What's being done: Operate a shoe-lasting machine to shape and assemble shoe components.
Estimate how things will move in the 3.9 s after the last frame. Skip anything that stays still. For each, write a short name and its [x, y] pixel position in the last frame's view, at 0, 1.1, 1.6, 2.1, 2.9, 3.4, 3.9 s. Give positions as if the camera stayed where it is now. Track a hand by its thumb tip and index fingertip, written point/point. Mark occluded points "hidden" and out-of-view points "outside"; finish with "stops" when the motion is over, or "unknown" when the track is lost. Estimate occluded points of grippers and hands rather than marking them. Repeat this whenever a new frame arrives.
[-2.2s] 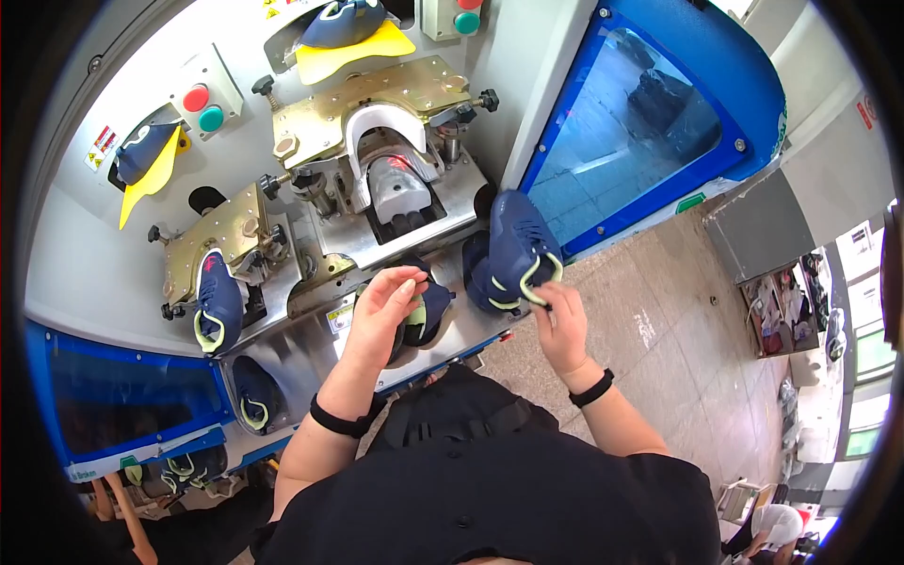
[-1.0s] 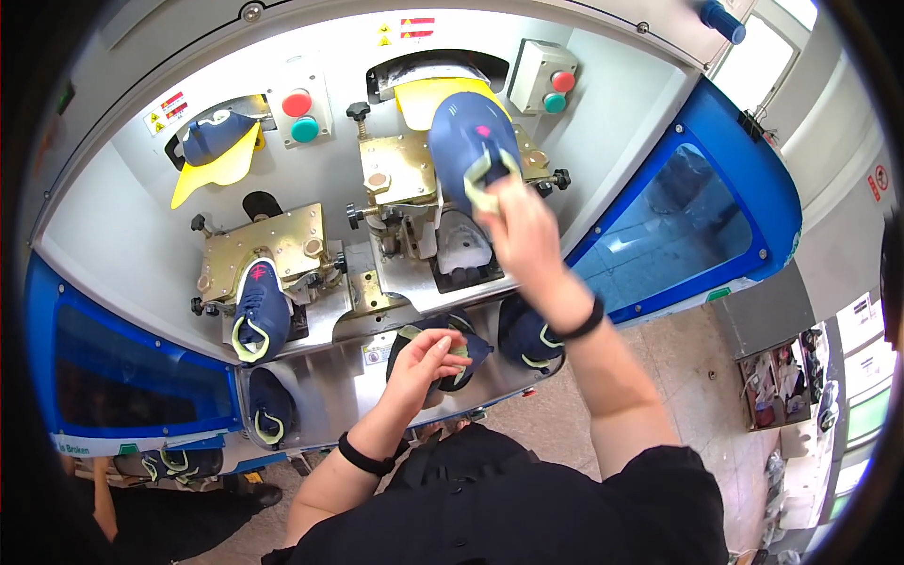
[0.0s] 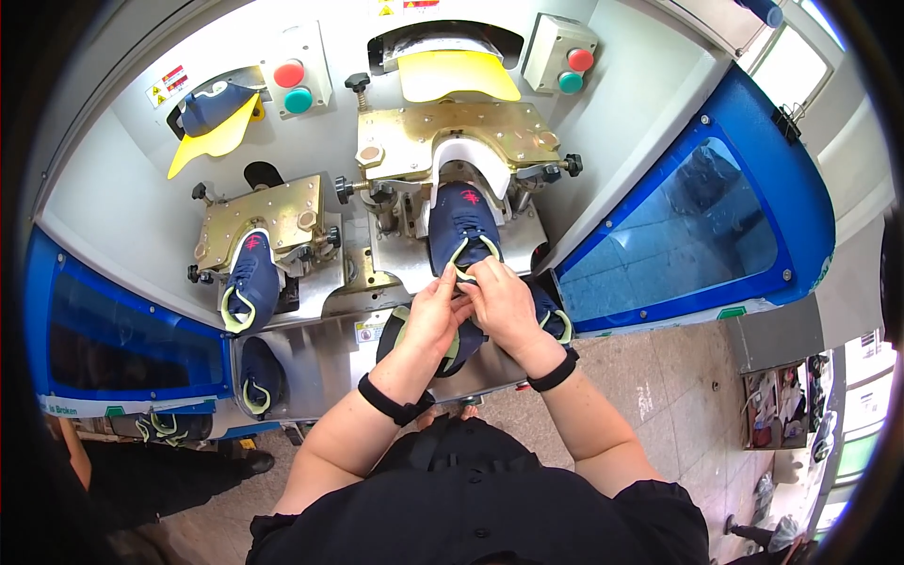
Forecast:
navy shoe upper with lime trim: [449, 346] [449, 346] [449, 346] [408, 343] [404, 220] [446, 48] [459, 47]
left hand: [447, 266]/[462, 274] [447, 264]/[463, 274] [447, 266]/[460, 280] [367, 326]/[378, 331] [371, 273]/[388, 249] [333, 305]/[347, 292] [341, 321]/[355, 312]
right hand: [468, 287]/[474, 276] [457, 265]/[461, 234] [459, 267]/[460, 238] [436, 336]/[426, 330] [452, 306]/[446, 290] [463, 57]/[474, 35] [546, 120]/[545, 105]

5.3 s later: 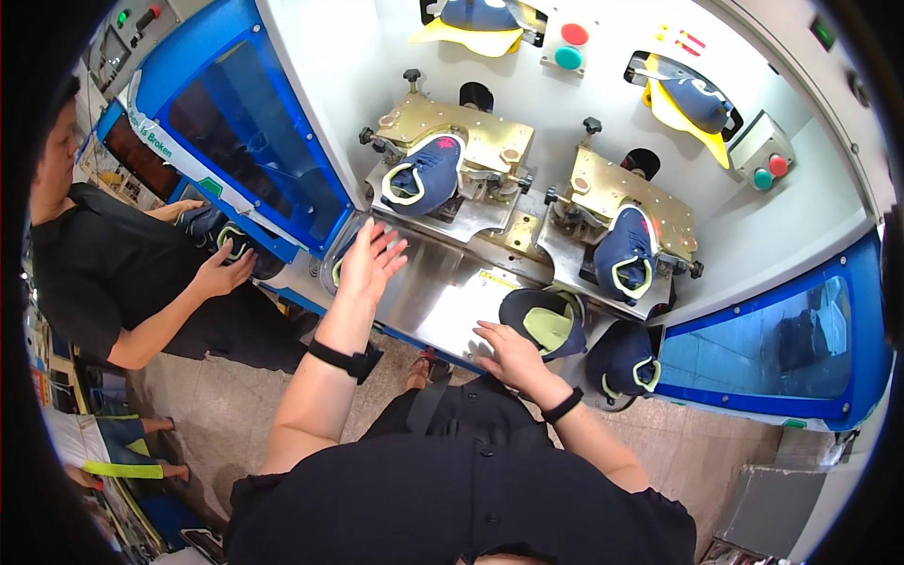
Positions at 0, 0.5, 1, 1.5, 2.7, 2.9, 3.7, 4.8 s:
navy shoe upper with lime trim: [424, 174] [424, 174] [432, 179] [434, 181] [437, 182] [438, 180] [401, 204] [357, 250]
left hand: [369, 222]/[385, 228] [398, 195]/[417, 207] [406, 206]/[417, 211] [405, 206]/[417, 210] [402, 201]/[414, 212] [401, 200]/[413, 211] [359, 235]/[370, 216] [383, 245]/[378, 242]
right hand: [481, 357]/[480, 332] [451, 359]/[451, 328] [438, 355]/[436, 321] [437, 355]/[435, 322] [436, 355]/[434, 322] [436, 353]/[433, 321] [444, 351]/[436, 322] [480, 14]/[500, 6]

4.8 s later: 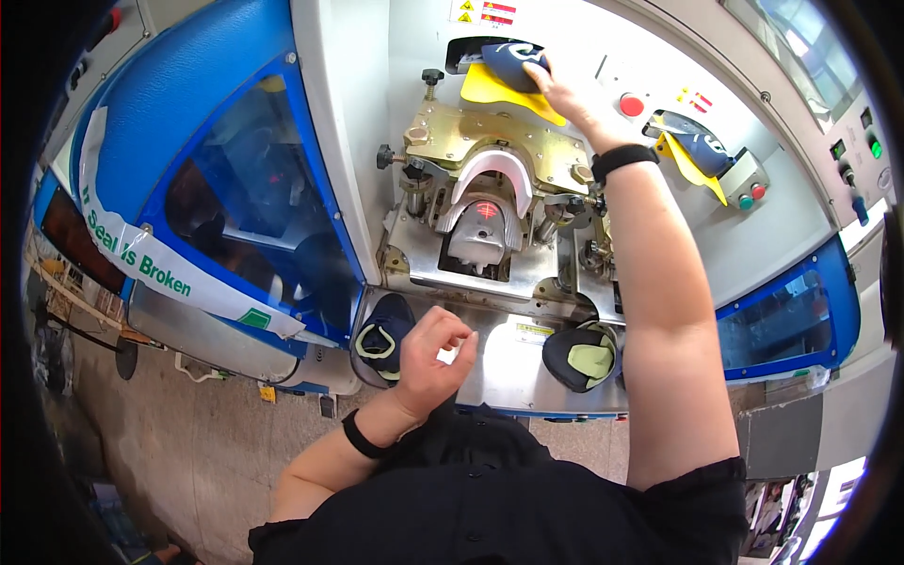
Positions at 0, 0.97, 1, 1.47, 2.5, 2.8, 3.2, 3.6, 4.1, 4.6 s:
navy shoe upper with lime trim: [514, 65] [476, 239] [475, 239] [474, 238] [474, 239] [473, 247] stops
navy shoe upper with lime trim: [581, 356] [581, 356] [581, 356] [581, 356] [581, 356] [581, 356] [584, 358] [581, 335] [520, 208] [517, 63]
left hand: [473, 337]/[467, 336] [450, 269]/[466, 271] [449, 267]/[465, 268] [452, 266]/[468, 273] [443, 279]/[454, 282] [435, 278]/[451, 283] [484, 326]/[494, 342] [549, 369]/[555, 347] [488, 261]/[505, 234] [433, 296]/[450, 289]
right hand: [526, 65]/[539, 56] [467, 290]/[479, 278] [466, 288]/[478, 277] [466, 289]/[481, 278] [450, 279]/[477, 239] [477, 322]/[495, 283] [614, 384]/[611, 373] [630, 369]/[617, 362] [573, 283]/[584, 269] [523, 71]/[539, 55]

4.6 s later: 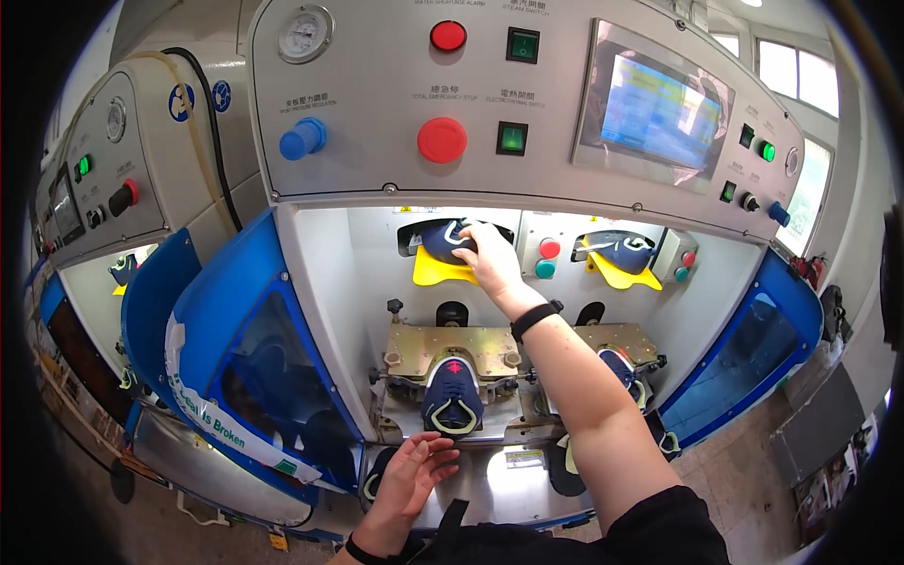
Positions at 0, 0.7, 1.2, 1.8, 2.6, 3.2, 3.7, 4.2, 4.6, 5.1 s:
navy shoe upper with lime trim: [624, 376] [624, 376] [624, 376] [624, 376] [624, 376] [707, 373] [651, 442] [658, 439] stops
navy shoe upper with lime trim: [621, 250] [621, 250] [621, 250] [621, 250] [621, 250] [621, 250] [621, 250] [621, 250] [624, 269] [622, 390]
navy shoe upper with lime trim: [565, 468] [565, 468] [565, 468] [544, 479] [547, 472] stops
left hand: [420, 443]/[434, 436] [483, 449]/[498, 451] [529, 455]/[533, 460] [488, 462]/[514, 483] [522, 474]/[504, 462] [503, 478]/[498, 473] [521, 473]/[517, 468] [546, 461]/[542, 453] [559, 462]/[557, 460] [613, 415]/[613, 416]
right hand: [455, 248]/[465, 231] [522, 379]/[530, 370] [606, 501]/[609, 501] [565, 481]/[558, 466] [631, 464]/[635, 451] [724, 387]/[724, 383] [670, 452]/[676, 441] [652, 277]/[655, 264] [631, 271]/[633, 265] [629, 426]/[637, 417]

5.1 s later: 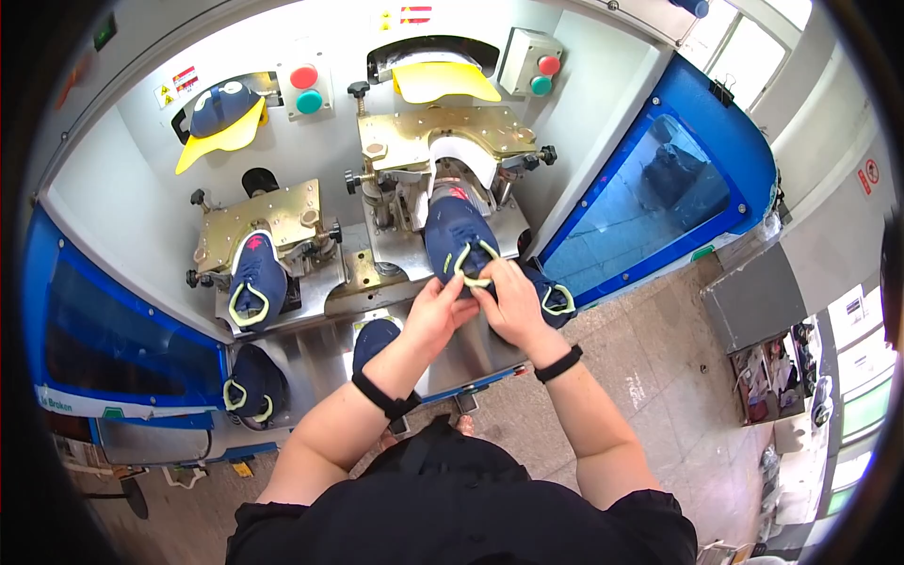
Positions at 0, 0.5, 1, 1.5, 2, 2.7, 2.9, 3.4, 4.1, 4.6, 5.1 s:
navy shoe upper with lime trim: [459, 240] [451, 217] [450, 217] [451, 218] [451, 218] [456, 231] stops
navy shoe upper with lime trim: [374, 343] [374, 343] [374, 343] [374, 343] [374, 343] [384, 363] [381, 362] [378, 344] [446, 65] [438, 56] [438, 56]
left hand: [456, 274]/[463, 273] [444, 249]/[452, 256] [443, 248]/[451, 256] [441, 250]/[452, 262] [440, 252]/[453, 264] [391, 357]/[357, 340] [389, 359]/[347, 346] [363, 323]/[383, 324] [280, 321]/[311, 322] [260, 350]/[284, 349] [310, 325]/[334, 329]
right hand: [476, 289]/[487, 276] [453, 251]/[452, 221] [453, 249]/[452, 222] [437, 246]/[447, 213] unknown

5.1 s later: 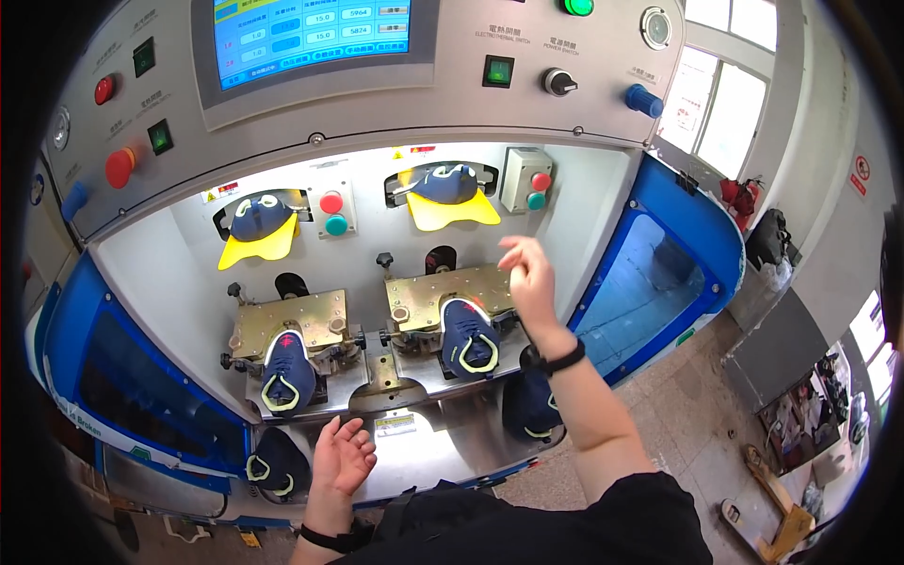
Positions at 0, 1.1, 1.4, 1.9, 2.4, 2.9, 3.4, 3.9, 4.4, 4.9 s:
navy shoe upper with lime trim: [287, 373] [284, 377] [278, 375] hidden hidden hidden [387, 449] [290, 483] [273, 461] hidden
navy shoe upper with lime trim: [260, 216] [260, 216] [260, 216] [260, 216] [260, 216] [260, 216] [260, 216] [260, 216] [259, 217] [225, 403]
left hand: [333, 417]/[355, 423] [275, 412]/[293, 411] [279, 398]/[297, 398] [298, 399]/[303, 393] [417, 387]/[425, 372] [401, 385]/[412, 364] [377, 473]/[387, 469] [290, 511]/[302, 503] [270, 462]/[289, 475] [263, 468]/[275, 465]
right hand: [519, 268]/[506, 266] [302, 428]/[289, 406] [287, 422]/[288, 412] [383, 478]/[382, 466] [440, 514]/[439, 506] [474, 553]/[475, 542] outside/[450, 557] [371, 524]/[370, 519] [255, 242]/[261, 221] [221, 453]/[212, 443]

